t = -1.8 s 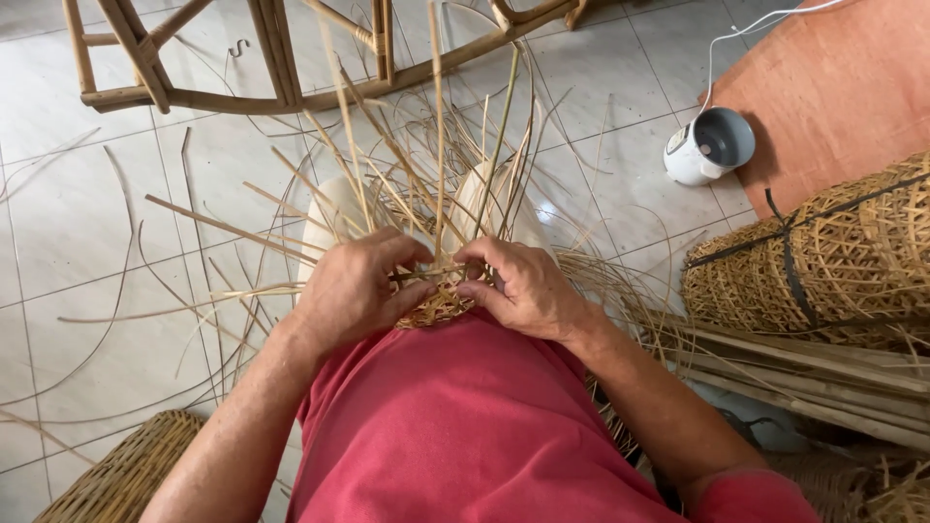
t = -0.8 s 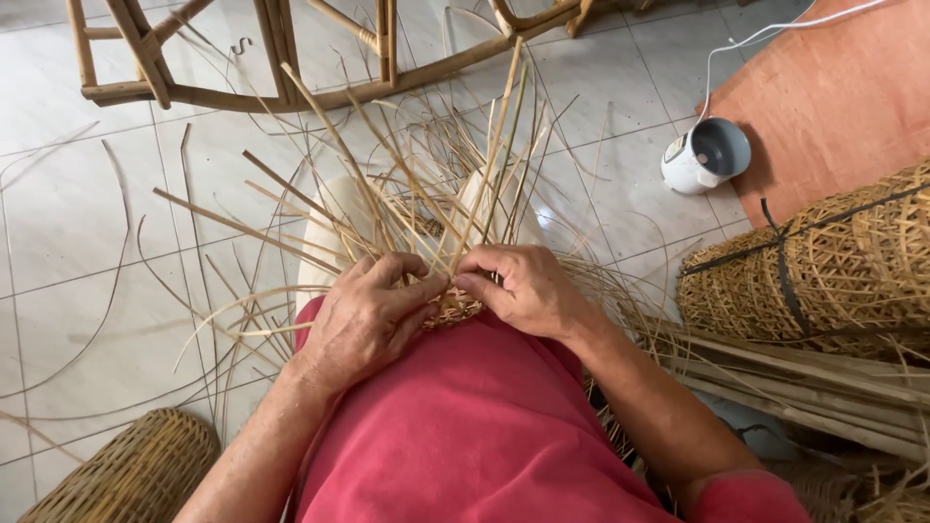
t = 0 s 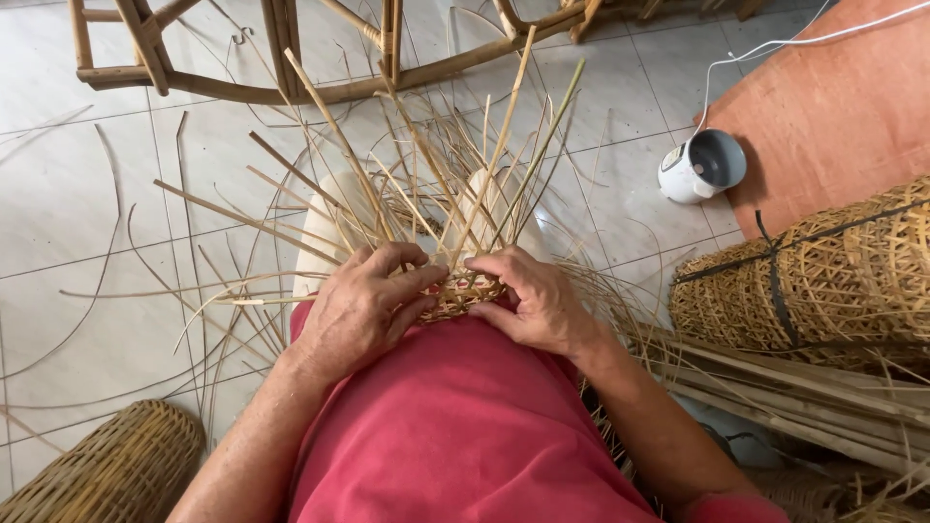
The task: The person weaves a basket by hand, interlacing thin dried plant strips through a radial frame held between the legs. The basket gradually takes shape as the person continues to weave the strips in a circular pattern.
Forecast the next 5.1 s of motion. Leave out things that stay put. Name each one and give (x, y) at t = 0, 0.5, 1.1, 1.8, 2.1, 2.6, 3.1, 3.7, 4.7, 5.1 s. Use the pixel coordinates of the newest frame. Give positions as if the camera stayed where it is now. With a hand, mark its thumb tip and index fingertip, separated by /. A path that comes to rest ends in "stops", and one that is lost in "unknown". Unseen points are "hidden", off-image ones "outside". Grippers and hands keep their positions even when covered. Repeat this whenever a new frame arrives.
partly woven basket with long loose strips: (452, 283) (445, 285) (434, 279) (440, 287) (437, 293) (445, 291) (437, 287) (428, 292) (445, 288) (448, 289)
left hand: (432, 298)/(441, 274) (444, 294)/(451, 275) (422, 321)/(420, 307) (417, 255)/(407, 255) (413, 259)/(406, 249) (414, 287)/(405, 272) (313, 329)/(304, 333) (293, 352)/(310, 320) (443, 288)/(430, 280) (454, 239)/(459, 238)
right hand: (470, 308)/(469, 263) (475, 292)/(452, 256) (455, 264)/(452, 271) (459, 269)/(455, 269) (450, 277)/(449, 272) (452, 281)/(449, 281) (452, 280)/(451, 281) (454, 290)/(451, 293) (464, 271)/(461, 272) (462, 275)/(455, 277)

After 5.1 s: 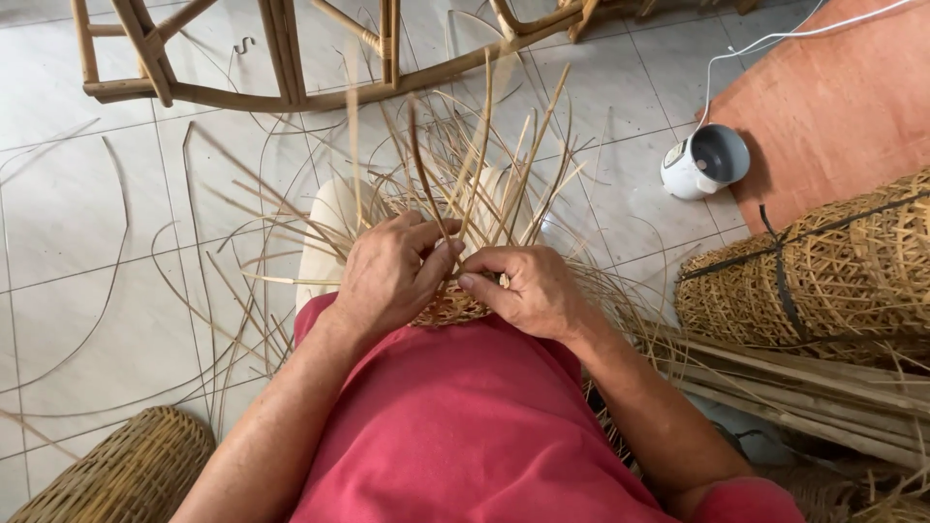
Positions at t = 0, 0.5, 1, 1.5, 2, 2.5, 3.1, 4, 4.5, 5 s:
partly woven basket with long loose strips: (449, 291) (451, 287) (452, 286) (457, 284) (458, 283) (459, 280) (461, 284) (458, 268) (463, 270) (473, 271)
left hand: (454, 240)/(459, 239) (444, 273)/(448, 237) (448, 306)/(447, 263) (450, 301)/(450, 258) (448, 306)/(448, 256) (456, 305)/(456, 259) (449, 314)/(447, 268) (423, 338)/(462, 319) (434, 339)/(474, 341) (435, 330)/(466, 309)
right hand: (463, 277)/(456, 278) (464, 273)/(459, 277) (467, 269)/(466, 279) (471, 272)/(469, 274) (474, 295)/(486, 270) (481, 291)/(488, 256) (477, 299)/(477, 260) (562, 336)/(561, 320) (541, 274)/(524, 226) (554, 277)/(535, 258)

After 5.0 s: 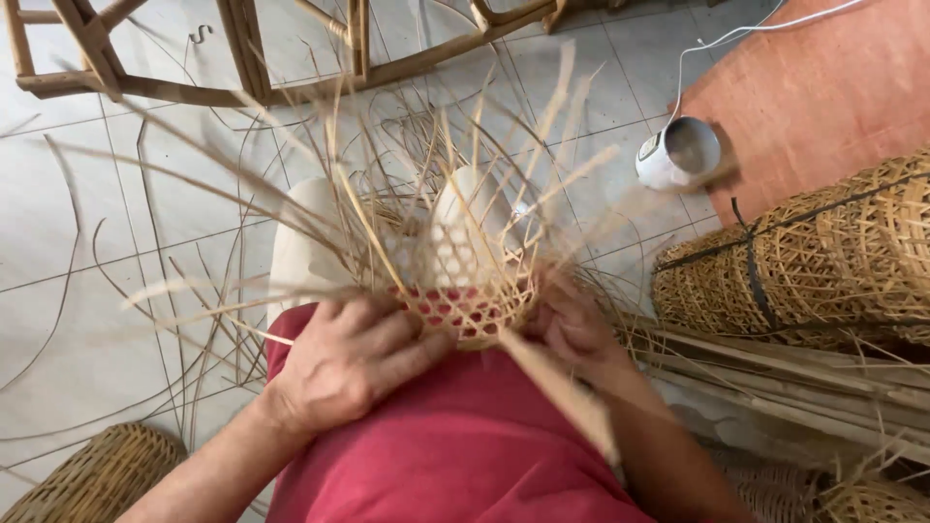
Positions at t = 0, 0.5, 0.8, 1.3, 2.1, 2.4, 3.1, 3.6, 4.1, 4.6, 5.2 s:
partly woven basket with long loose strips: (453, 279) (450, 294) (441, 298) (442, 302) (435, 296) (436, 301) (429, 299) (442, 301) (434, 299) (438, 298) (442, 303)
left hand: (415, 348)/(447, 324) (452, 332)/(448, 276) (448, 330)/(438, 274) (450, 334)/(448, 280) (384, 287)/(414, 241) (433, 265)/(433, 255) (403, 277)/(395, 261) (421, 275)/(435, 248) (274, 407)/(270, 384) (358, 328)/(322, 249) (431, 279)/(435, 262)
right hand: (536, 281)/(516, 260) (476, 321)/(477, 265) (466, 307)/(454, 265) (470, 283)/(456, 289) (458, 278)/(457, 288) (460, 272)/(463, 284) (453, 276)/(458, 285) (456, 288)/(460, 291) (456, 284)/(462, 292) (463, 289)/(463, 286) (470, 287)/(457, 288)

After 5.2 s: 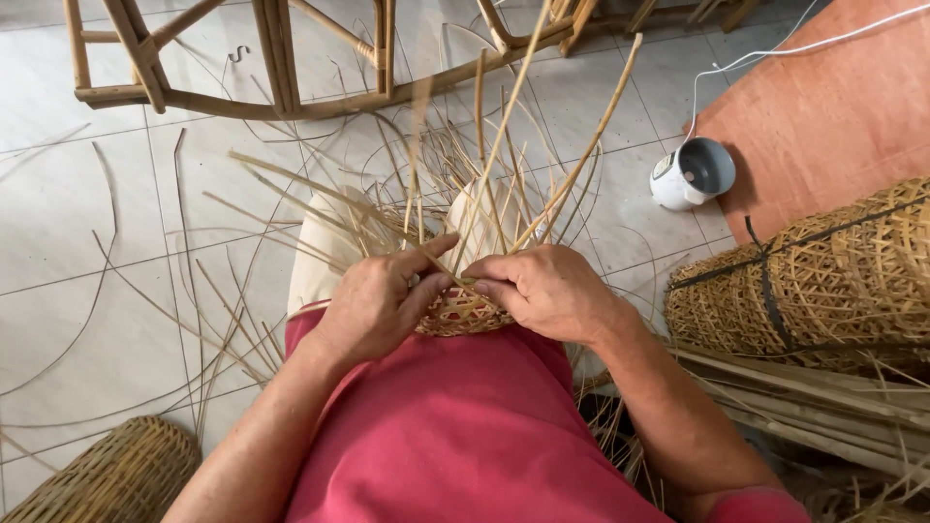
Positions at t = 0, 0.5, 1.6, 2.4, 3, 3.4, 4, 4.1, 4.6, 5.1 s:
partly woven basket with long loose strips: (453, 298) (451, 299) (466, 295) (462, 300) (468, 298) (459, 299) (453, 258) (464, 267) (458, 256) (460, 275)
left hand: (444, 274)/(449, 259) (460, 278)/(442, 278) (442, 288)/(439, 278) (439, 289)/(440, 281) (453, 294)/(457, 281) (456, 331)/(452, 285) (428, 364)/(440, 345) (415, 356)/(455, 347) (397, 355)/(436, 339) (392, 373)/(426, 354)
right hand: (481, 283)/(468, 285) (468, 280)/(469, 285) (497, 308)/(469, 266) (499, 323)/(468, 270) (497, 317)/(486, 274) (490, 308)/(477, 275) (594, 265)/(591, 245) (577, 277)/(543, 240) (572, 270)/(536, 213) (563, 257)/(532, 229)

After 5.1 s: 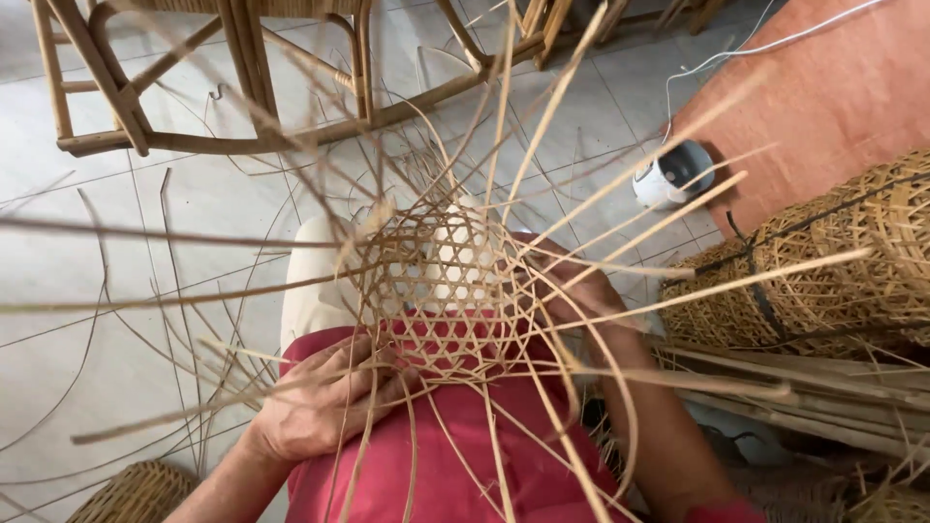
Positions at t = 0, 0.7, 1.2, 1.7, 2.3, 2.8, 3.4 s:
partly woven basket with long loose strips: (443, 295) (442, 299) (447, 323) (422, 301) (267, 324) (269, 328) (292, 327)
left hand: (381, 400)/(415, 378) (377, 402)/(412, 377) (406, 344)/(416, 321) (400, 300)/(403, 273) (528, 322)/(549, 320) (546, 316)/(555, 348) (493, 347)/(500, 375)
right hand: (545, 267)/(513, 242) (509, 259)/(489, 247) (537, 269)/(537, 297) (432, 294)/(411, 235) (266, 335)/(222, 288) (281, 346)/(243, 306) (325, 340)/(312, 288)

